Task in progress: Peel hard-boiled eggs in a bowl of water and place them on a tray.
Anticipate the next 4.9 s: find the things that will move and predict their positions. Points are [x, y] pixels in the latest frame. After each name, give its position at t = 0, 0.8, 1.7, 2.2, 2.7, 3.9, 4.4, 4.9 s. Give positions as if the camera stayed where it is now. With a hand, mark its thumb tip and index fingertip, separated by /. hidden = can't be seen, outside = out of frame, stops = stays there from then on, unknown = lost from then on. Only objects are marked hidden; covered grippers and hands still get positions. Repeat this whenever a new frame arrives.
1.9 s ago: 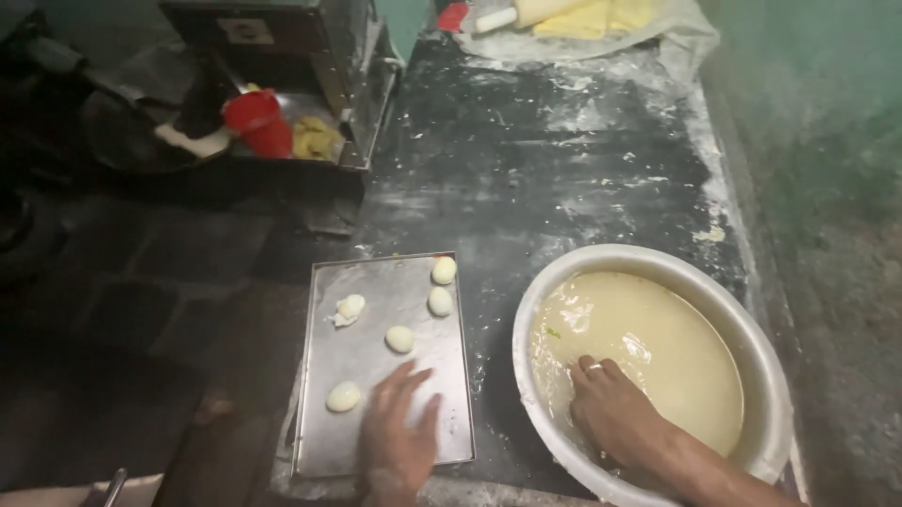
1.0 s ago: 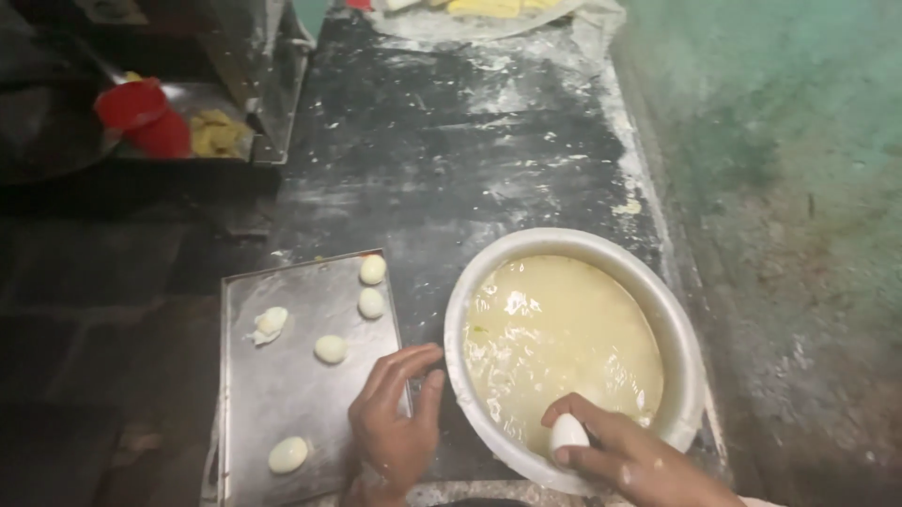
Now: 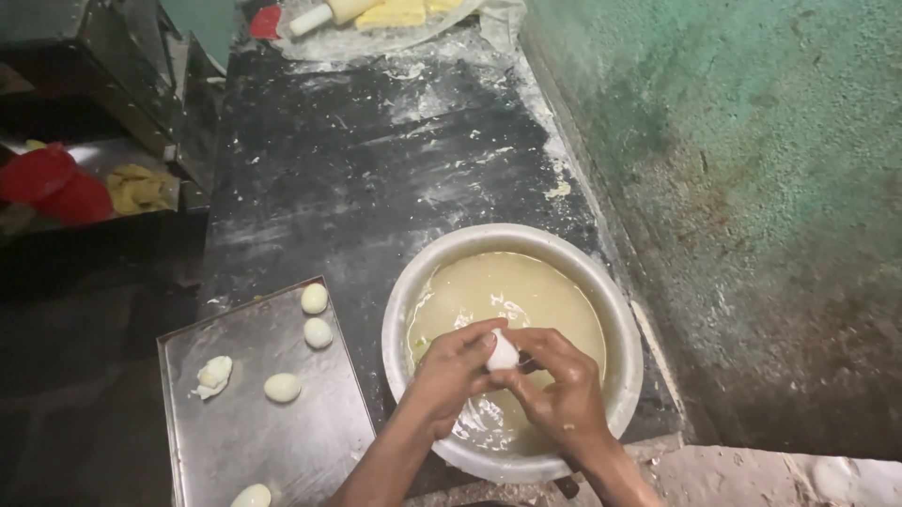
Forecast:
hard-boiled egg: [502, 352] [493, 344] [503, 357] [499, 353] [485, 336] [476, 335] [483, 343] [484, 334]
left hand: [489, 337]/[506, 326] [481, 334]/[501, 320] [488, 338]/[504, 324] [491, 339]/[507, 332] [483, 331]/[488, 312] [471, 321]/[473, 310] [470, 324]/[487, 323] [485, 329]/[487, 318]
right hand: [508, 366]/[515, 318] [512, 351]/[508, 323] [515, 328]/[509, 324] [517, 325]/[511, 327] [504, 337]/[497, 314] [483, 352]/[485, 317] [504, 327]/[494, 325] [498, 337]/[489, 325]

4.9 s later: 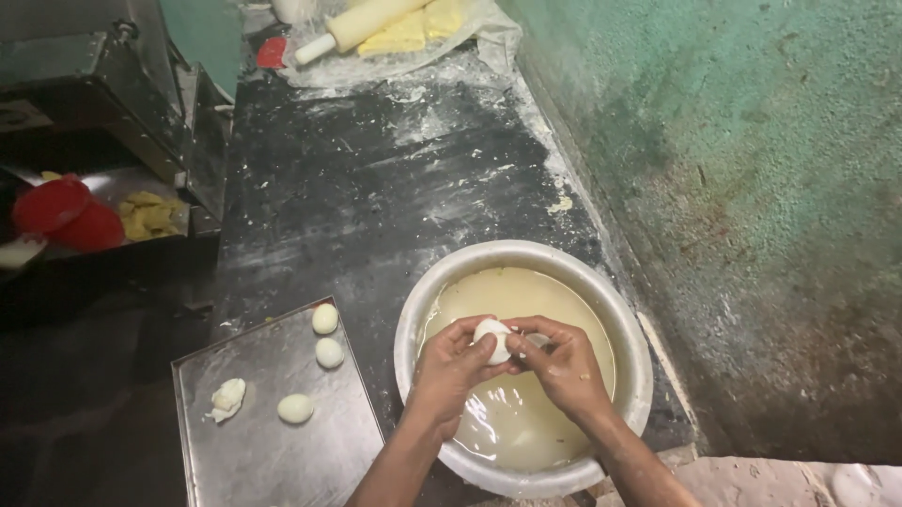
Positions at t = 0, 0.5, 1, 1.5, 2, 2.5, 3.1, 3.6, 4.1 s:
hard-boiled egg: [492, 341] [474, 338] [481, 358] [341, 403] [235, 438] hidden hidden hidden [308, 438]
peeled hard-boiled egg: [295, 408] [295, 408] [295, 408] [295, 408] [295, 408] [295, 408] [295, 408] [313, 384] [323, 372]
hard-boiled egg: hidden hidden hidden hidden hidden hidden hidden [542, 335] [516, 355]
left hand: [493, 335]/[494, 326] [457, 324]/[480, 307] [492, 371]/[486, 294] [474, 364]/[478, 361] [257, 427]/[251, 404] [277, 440]/[245, 425] [325, 424]/[306, 402] [326, 403]/[315, 382] [489, 346]/[498, 326]
right hand: [505, 343]/[497, 332] [531, 334]/[523, 327] [498, 363]/[481, 325] [548, 357]/[532, 330] [489, 397]/[465, 374] [481, 414]/[474, 401] [517, 375]/[492, 326] [546, 326]/[525, 312] [511, 367]/[513, 345]

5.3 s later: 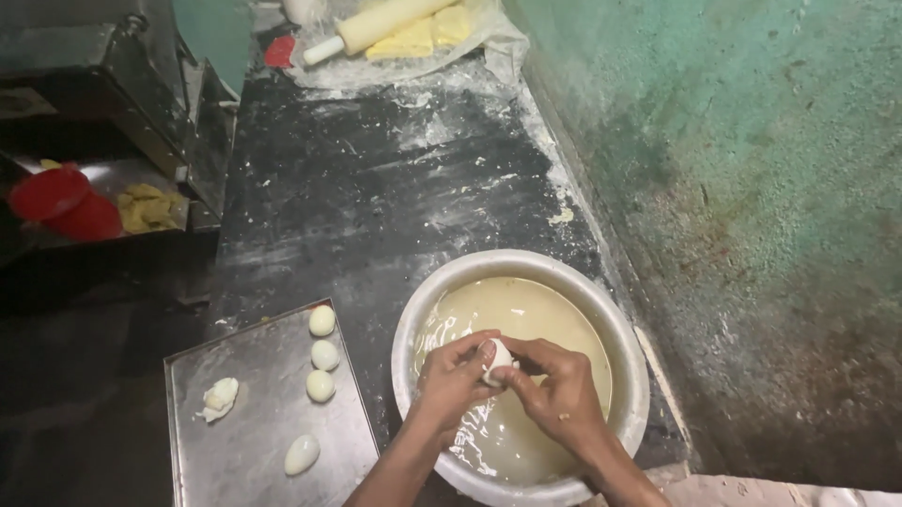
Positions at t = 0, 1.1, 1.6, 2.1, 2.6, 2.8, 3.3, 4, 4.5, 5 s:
hard-boiled egg: [495, 361] [494, 357] [501, 361] [489, 345] [500, 359] [502, 350] [499, 354] [492, 340] [509, 356] [514, 363]
left hand: [490, 344]/[500, 336] [491, 340]/[506, 335] [491, 345]/[505, 331] [478, 337]/[488, 320] [487, 343]/[501, 331] [485, 338]/[506, 326] [510, 360]/[509, 324] [472, 332]/[487, 319] [498, 351]/[497, 329] [508, 378]/[501, 311]
right hand: [505, 367]/[506, 334] [527, 338]/[524, 330] [514, 345]/[511, 333] [497, 366]/[512, 329] [512, 345]/[509, 330] [511, 349]/[508, 339] [515, 342]/[506, 338] [513, 346]/[509, 322] [517, 365]/[514, 329] [532, 361]/[526, 328]

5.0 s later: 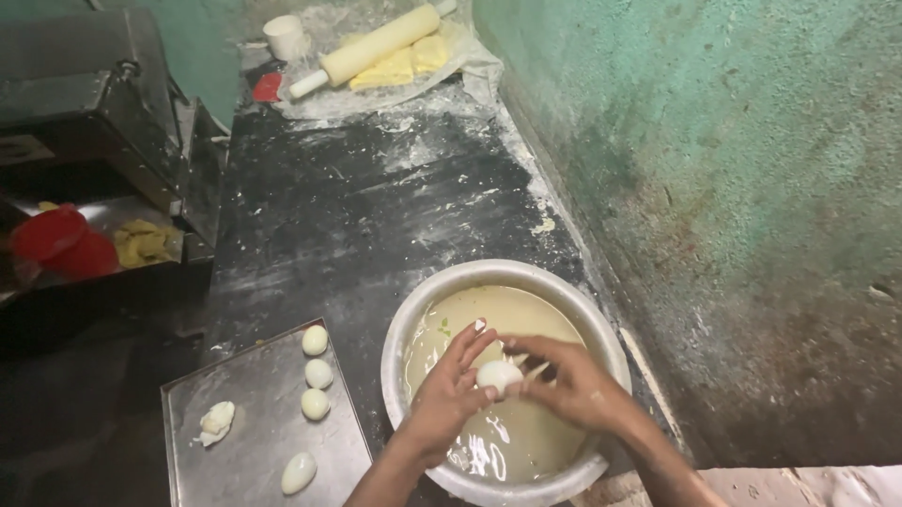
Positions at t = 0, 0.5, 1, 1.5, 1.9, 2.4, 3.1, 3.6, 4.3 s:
hard-boiled egg: [498, 377] [490, 366] [515, 348] [538, 332] [516, 369] [241, 460] [279, 490] stops
hard-boiled egg: hidden hidden hidden hidden hidden hidden [545, 355] [527, 382] [500, 371]
left hand: [491, 392]/[481, 327] [487, 373]/[471, 325] [459, 388]/[462, 357] [464, 382]/[462, 384] [479, 381]/[483, 358] [261, 459]/[236, 431] outside [497, 389]/[499, 360] [492, 364]/[498, 351]
right hand: [513, 374]/[505, 342] [535, 388]/[520, 363] [524, 349]/[526, 332] [529, 349]/[518, 290] [511, 333]/[489, 344] [504, 406]/[502, 372] [539, 387]/[527, 352] [530, 381]/[522, 367] [520, 369]/[511, 350]

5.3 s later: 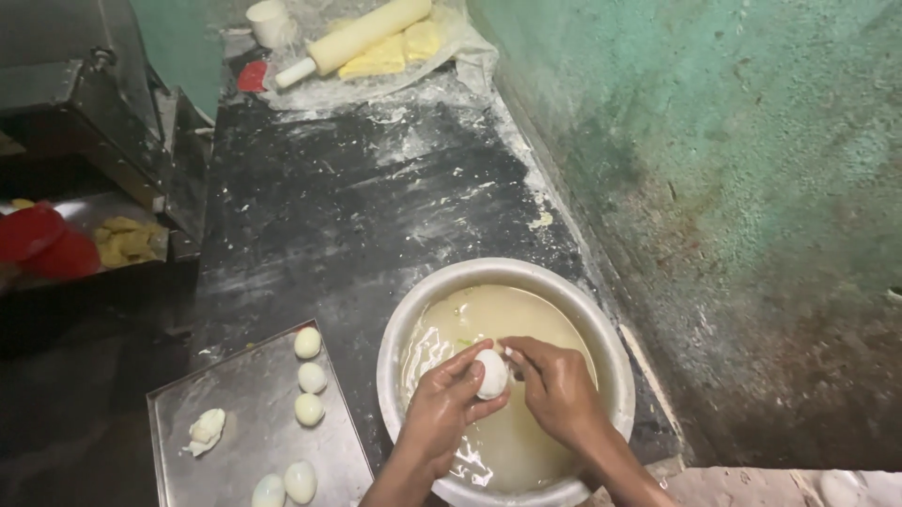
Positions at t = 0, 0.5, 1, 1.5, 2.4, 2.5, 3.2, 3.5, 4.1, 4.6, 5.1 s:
hard-boiled egg: [489, 375] [490, 368] [485, 370] [469, 382] [490, 371] [483, 375] [484, 372] [490, 385] [487, 369] [478, 378] [474, 397]
left hand: [482, 365]/[495, 350] [477, 360]/[490, 339] [471, 363]/[488, 342] [468, 362]/[486, 353] [482, 365]/[492, 349] [472, 363]/[489, 350] [469, 361]/[480, 348] [482, 372]/[496, 360] [470, 365]/[482, 346] [457, 357]/[487, 343] [430, 348]/[488, 340]
right hand: [515, 355]/[507, 348] [501, 363]/[497, 341] [508, 358]/[497, 348] [503, 355]/[497, 344] [518, 361]/[520, 334] [524, 358]/[516, 343] [503, 363]/[504, 348] [502, 351]/[499, 351] [494, 380]/[492, 347] [509, 364]/[498, 342] [490, 383]/[481, 368]

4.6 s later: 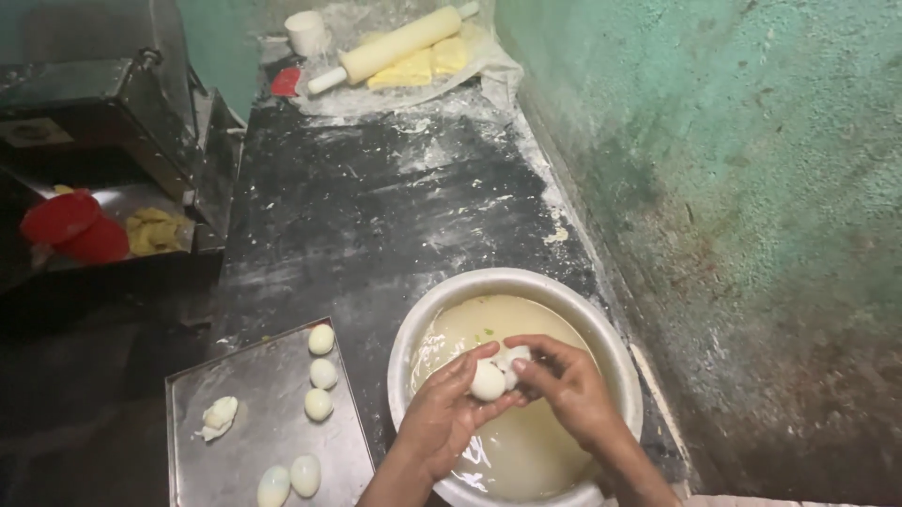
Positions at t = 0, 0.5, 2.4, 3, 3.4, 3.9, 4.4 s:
hard-boiled egg: [488, 379] [483, 397] hidden hidden hidden [298, 384] [298, 384]
hard-boiled egg: hidden hidden hidden hidden [565, 423] [561, 424] [521, 417]
left hand: [468, 357]/[497, 347] [443, 346]/[499, 344] unknown
right hand: [519, 368]/[508, 347] [499, 385]/[491, 370] [532, 447]/[540, 447] unknown

